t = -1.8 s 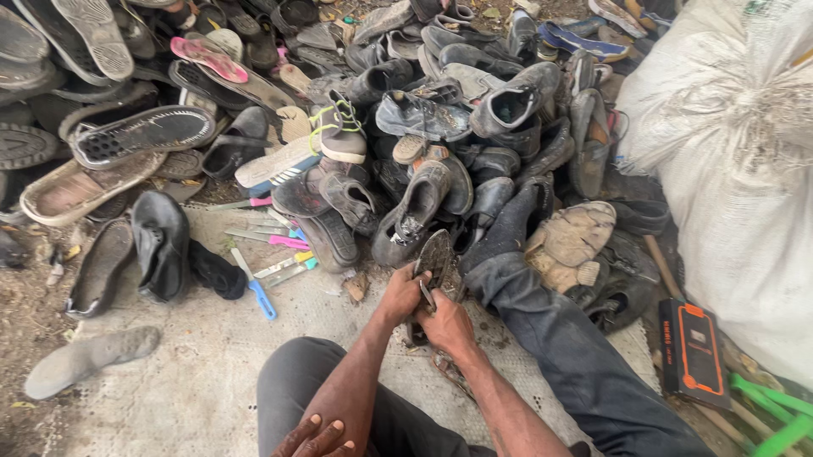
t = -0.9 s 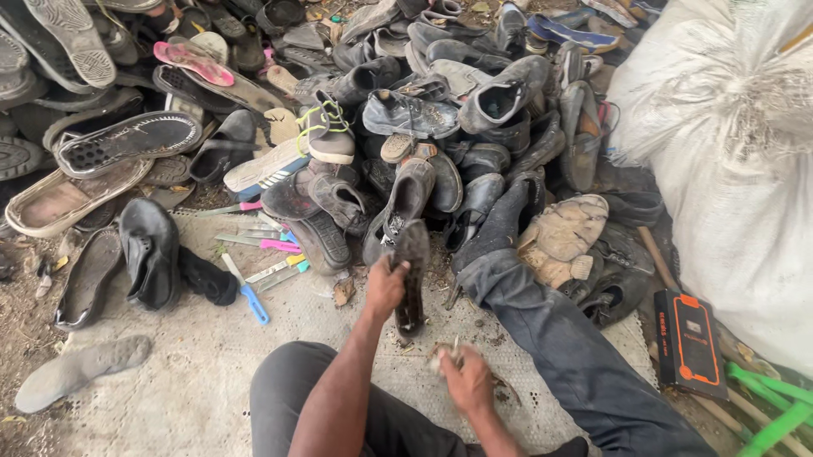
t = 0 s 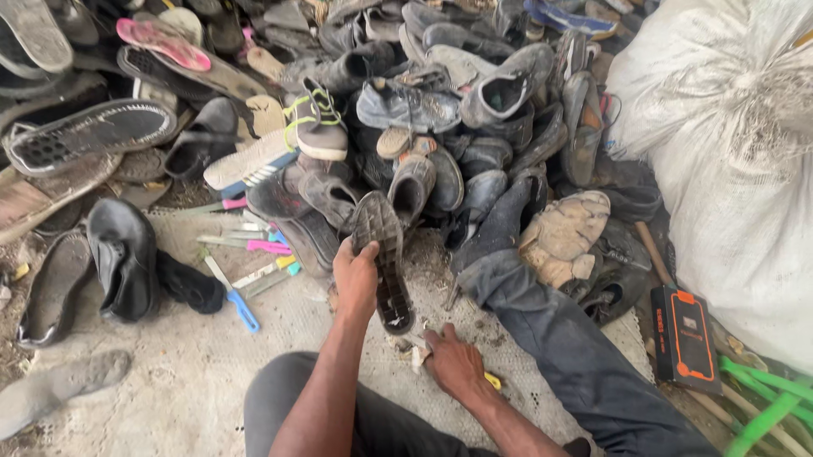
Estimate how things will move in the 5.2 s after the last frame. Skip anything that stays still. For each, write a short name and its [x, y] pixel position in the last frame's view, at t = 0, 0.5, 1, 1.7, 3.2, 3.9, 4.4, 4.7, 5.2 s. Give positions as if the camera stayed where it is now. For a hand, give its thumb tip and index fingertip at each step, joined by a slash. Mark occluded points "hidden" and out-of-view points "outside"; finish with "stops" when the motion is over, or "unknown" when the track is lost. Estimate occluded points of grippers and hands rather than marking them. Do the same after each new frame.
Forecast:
dark sole with grid pattern: [384, 260] [396, 264] [400, 274] [271, 132] hidden hidden hidden hidden hidden
yellow-handled knife: [490, 380] hidden hidden [492, 374] [489, 357] [469, 335] [452, 327] [443, 323] [438, 364]
dark gray shoe with strap: [409, 190] [409, 190] [409, 190] [409, 190] [428, 317] [427, 306] stops
tattered brown insole scrap: [423, 355] [452, 386] [288, 411] hidden hidden hidden hidden hidden hidden
left hand: [374, 245]/[374, 237] [386, 247]/[385, 240] [388, 256]/[388, 244] [267, 117]/[280, 104] [417, 322]/[400, 312] [436, 318]/[424, 319] [434, 318]/[422, 321] stops
right hand: [428, 360]/[431, 335] [462, 384]/[460, 373] [352, 294]/[367, 271] [472, 349]/[468, 347] [482, 361]/[478, 345] [472, 344]/[473, 329] [446, 328]/[447, 331] [450, 340]/[450, 338] [430, 332]/[424, 338]

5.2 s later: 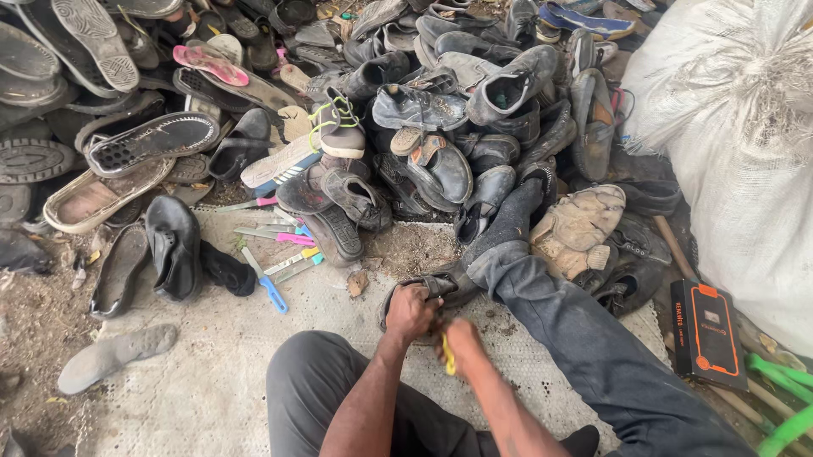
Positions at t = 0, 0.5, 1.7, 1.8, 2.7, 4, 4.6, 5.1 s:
yellow-handled knife: [447, 352] [432, 368] [430, 375] [430, 375] [413, 396] [362, 339] [532, 345] [505, 339]
dark gray shoe with strap: [432, 292] [433, 291] [441, 297] [444, 294] [451, 307] [445, 314] [452, 317] [429, 258]
left hand: [441, 301]/[428, 304] [439, 301]/[431, 300] [445, 319]/[435, 325] [442, 312]/[435, 318] [441, 300]/[443, 308] [424, 300]/[423, 305] [427, 372]/[425, 347] [459, 307]/[460, 305]
right hand: [439, 321]/[433, 327] [428, 341]/[421, 346] [438, 350]/[431, 353] [431, 373]/[425, 380] [418, 366]/[408, 369] [378, 331]/[370, 321] [519, 351]/[523, 328] [500, 349]/[493, 346]

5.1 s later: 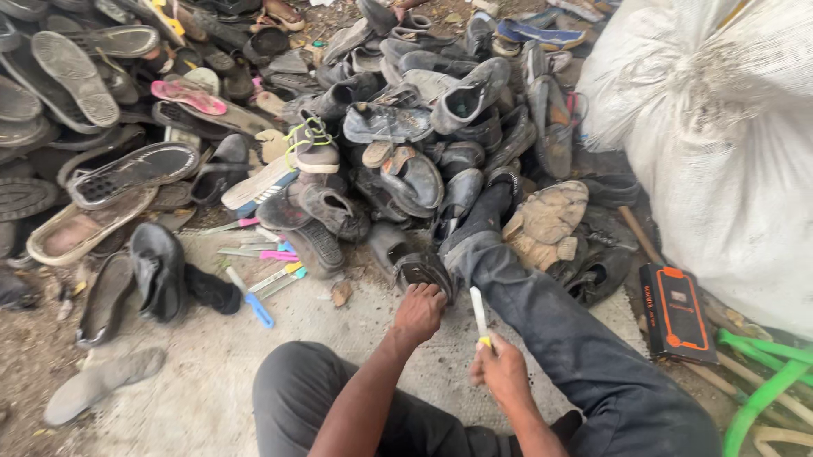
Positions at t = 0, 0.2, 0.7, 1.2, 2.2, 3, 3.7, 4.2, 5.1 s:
yellow-handled knife: [484, 334] [481, 340] [478, 343] [451, 316] [421, 329] [452, 313] [434, 344] [428, 366] [446, 328]
dark gray shoe with strap: [410, 264] [406, 262] [402, 259] [400, 262] [403, 262] [430, 288] [418, 294] [408, 305] [428, 278]
left hand: [439, 307]/[441, 306] [443, 304]/[448, 303] [445, 308]/[447, 304] [442, 300]/[437, 293] [421, 265]/[421, 260] [428, 299]/[430, 297] [429, 299]/[424, 292] [404, 341]/[394, 320] [432, 311]/[430, 304]
right hand: [479, 344]/[473, 342] [480, 352]/[481, 336] [477, 354]/[476, 349] [447, 317]/[445, 326] [421, 338]/[415, 338] [449, 313]/[452, 323] [434, 351]/[432, 354] [427, 369]/[429, 381] [447, 326]/[454, 331]

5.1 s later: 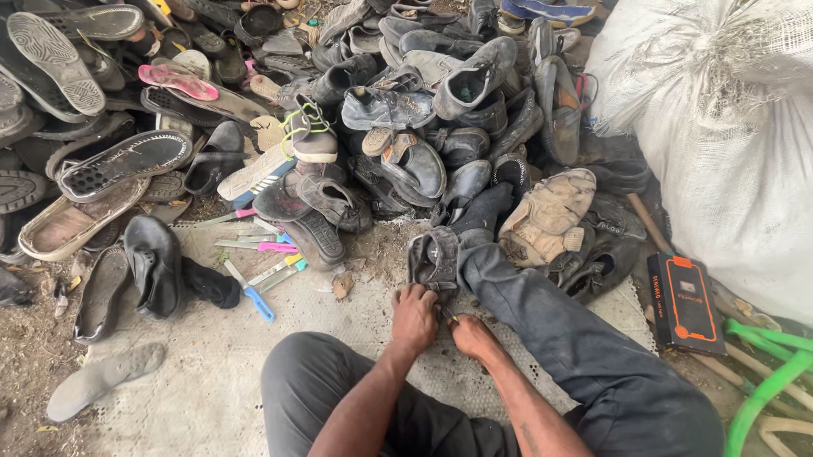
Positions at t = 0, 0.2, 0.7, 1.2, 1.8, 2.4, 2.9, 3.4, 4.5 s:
yellow-handled knife: [451, 321] [454, 321] [438, 364] [413, 382] [414, 285] [423, 324] [431, 360] [471, 328] [468, 306]
dark gray shoe with strap: [433, 273] [436, 278] [432, 276] [429, 288] [396, 283] [384, 292] [349, 287] hidden hidden
dark brown sole with light rim: hidden hidden hidden hidden [423, 279] [425, 290] [428, 291] [428, 291] [220, 71]
left hand: [438, 306]/[436, 300] [440, 310]/[440, 308] [443, 303]/[441, 303] [424, 282]/[424, 288] [402, 308]/[386, 301] [393, 309]/[377, 307] [360, 291]/[341, 289] [200, 394]/[193, 393] [219, 153]/[243, 162]
right hand: [452, 320]/[459, 324] [457, 322]/[457, 322] [436, 363]/[438, 383] [414, 356]/[408, 368] [430, 301]/[420, 284] [418, 326]/[411, 318] [449, 365]/[443, 355] [469, 340]/[472, 326] [464, 321]/[468, 321]

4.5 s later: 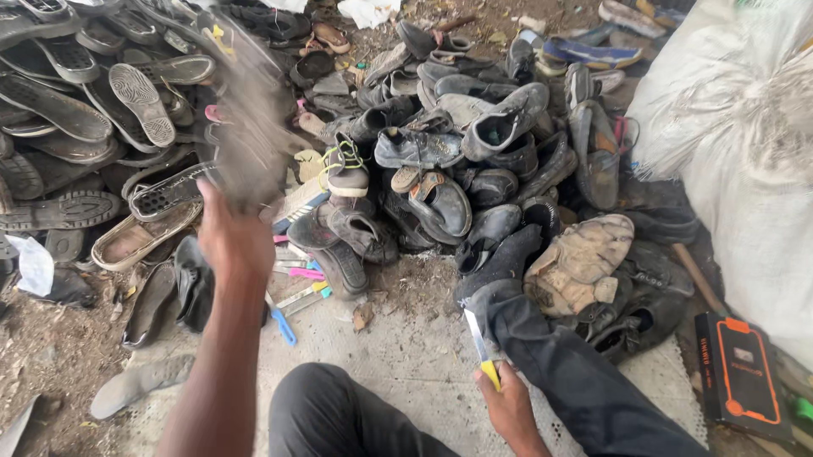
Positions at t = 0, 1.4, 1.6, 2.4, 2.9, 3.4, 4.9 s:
yellow-handled knife: [484, 359] [480, 373] [471, 365] [447, 356] [445, 361] [453, 374] [459, 382]
dusty gray-brown shoe: [362, 232] [433, 322] [427, 324] [431, 324] [433, 325] [437, 327] [448, 332]
left hand: [249, 202]/[270, 209] [429, 337]/[429, 324] [432, 336]/[432, 313] [423, 346]/[425, 339] [425, 351]/[427, 351] [426, 369]/[432, 356] [457, 361]/[452, 356]
right hand: [479, 375]/[483, 375] [483, 387]/[485, 379] [474, 379]/[479, 373] [457, 379]/[462, 373] [452, 370]/[455, 368] [453, 381]/[456, 373] [457, 382]/[461, 402]

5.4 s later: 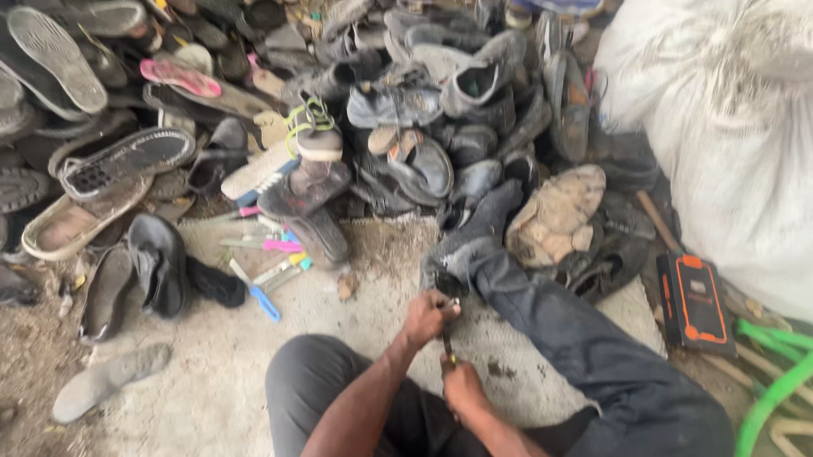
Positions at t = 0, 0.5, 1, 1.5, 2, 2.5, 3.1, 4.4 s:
yellow-handled knife: [450, 354] [446, 343] [441, 367] [457, 341] [454, 332] [445, 323] [447, 326] [452, 347]
dusty gray-brown shoe: [441, 284] [442, 289] [448, 290] [422, 300] [408, 305] [406, 305] [425, 303] [427, 282]
left hand: [457, 309]/[449, 310] [459, 297]/[456, 303] [459, 289]/[459, 299] [448, 327]/[445, 322] [455, 293]/[449, 290] [453, 287]/[442, 300] [444, 312]/[437, 295] [427, 272]/[415, 280]
right hand: [445, 353]/[440, 366] [442, 343]/[438, 366] [441, 329]/[436, 347] [454, 335]/[457, 346] [452, 333]/[452, 345] [442, 323]/[436, 337] [444, 327]/[442, 331] [451, 353]/[454, 366]

